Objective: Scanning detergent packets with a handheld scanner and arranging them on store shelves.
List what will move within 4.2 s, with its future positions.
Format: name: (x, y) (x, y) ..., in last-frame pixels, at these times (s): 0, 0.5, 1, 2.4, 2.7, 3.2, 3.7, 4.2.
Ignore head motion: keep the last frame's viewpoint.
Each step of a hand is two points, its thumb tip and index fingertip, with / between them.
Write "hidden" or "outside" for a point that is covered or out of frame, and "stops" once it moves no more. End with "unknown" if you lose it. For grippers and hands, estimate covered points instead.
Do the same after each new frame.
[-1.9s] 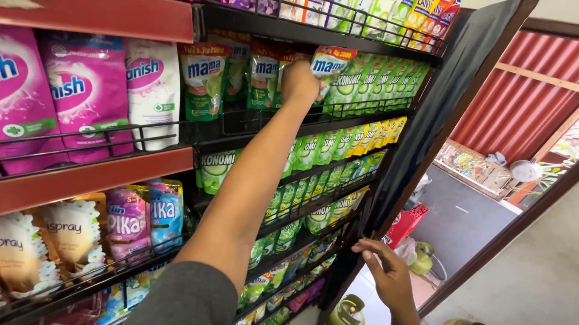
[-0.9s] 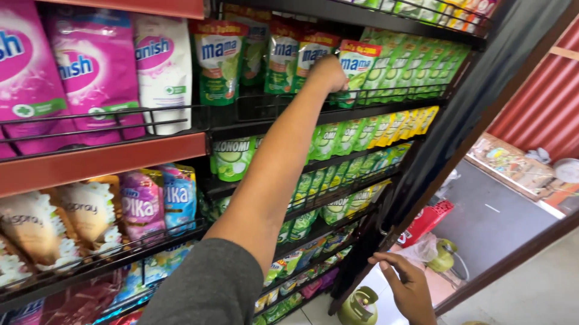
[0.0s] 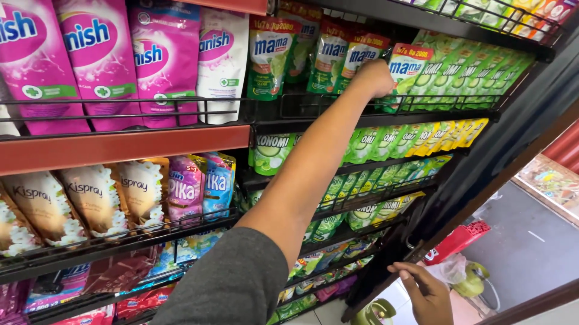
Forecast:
left hand: (388, 85)/(383, 79) (400, 107)/(399, 99) (368, 132)/(371, 121) outside outside outside outside outside
right hand: (403, 275)/(397, 266) (405, 278)/(399, 269) (405, 280)/(398, 271) outside outside outside outside outside

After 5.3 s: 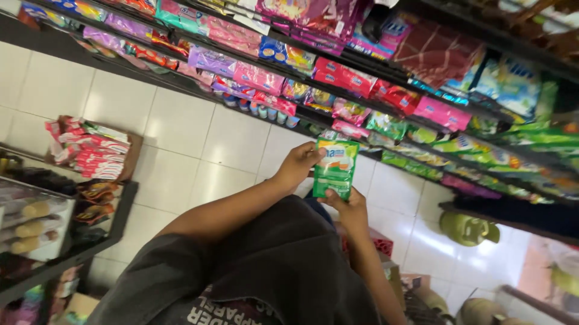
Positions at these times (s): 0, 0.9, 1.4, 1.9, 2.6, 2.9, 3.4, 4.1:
green Mama soap packet with yellow top: (335, 169) (348, 167) (330, 177) (294, 152) (262, 140) (267, 142) (280, 144) (455, 245)
black handheld barcode scanner: hidden hidden (378, 19) (378, 19) (386, 7) (398, 11) (395, 96) (452, 269)
left hand: (324, 151)/(326, 155) (355, 192)/(356, 176) (332, 180)/(332, 168) (299, 156)/(294, 137) (261, 141)/(259, 124) (267, 144)/(263, 127) (282, 146)/(280, 130) (448, 242)/(451, 244)
right hand: (329, 190)/(327, 185) (364, 185)/(363, 186) (345, 199)/(346, 196) (377, 84)/(396, 54) (375, 6)/outside (393, 8)/outside (396, 117)/(417, 103) (415, 286)/(447, 280)

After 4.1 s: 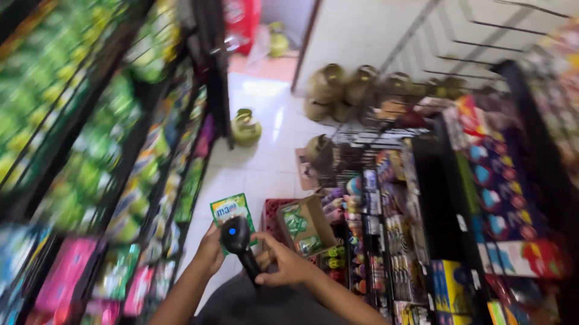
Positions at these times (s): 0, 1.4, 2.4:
green Mama soap packet with yellow top: (230, 212) (243, 148) (222, 155)
black handheld barcode scanner: (240, 242) (265, 208) (271, 213)
left hand: (226, 222)/(231, 212) (229, 145)/(250, 142) (206, 153)/(232, 147)
right hand: (258, 282)/(252, 240) (256, 228)/(261, 218) (259, 229)/(259, 214)

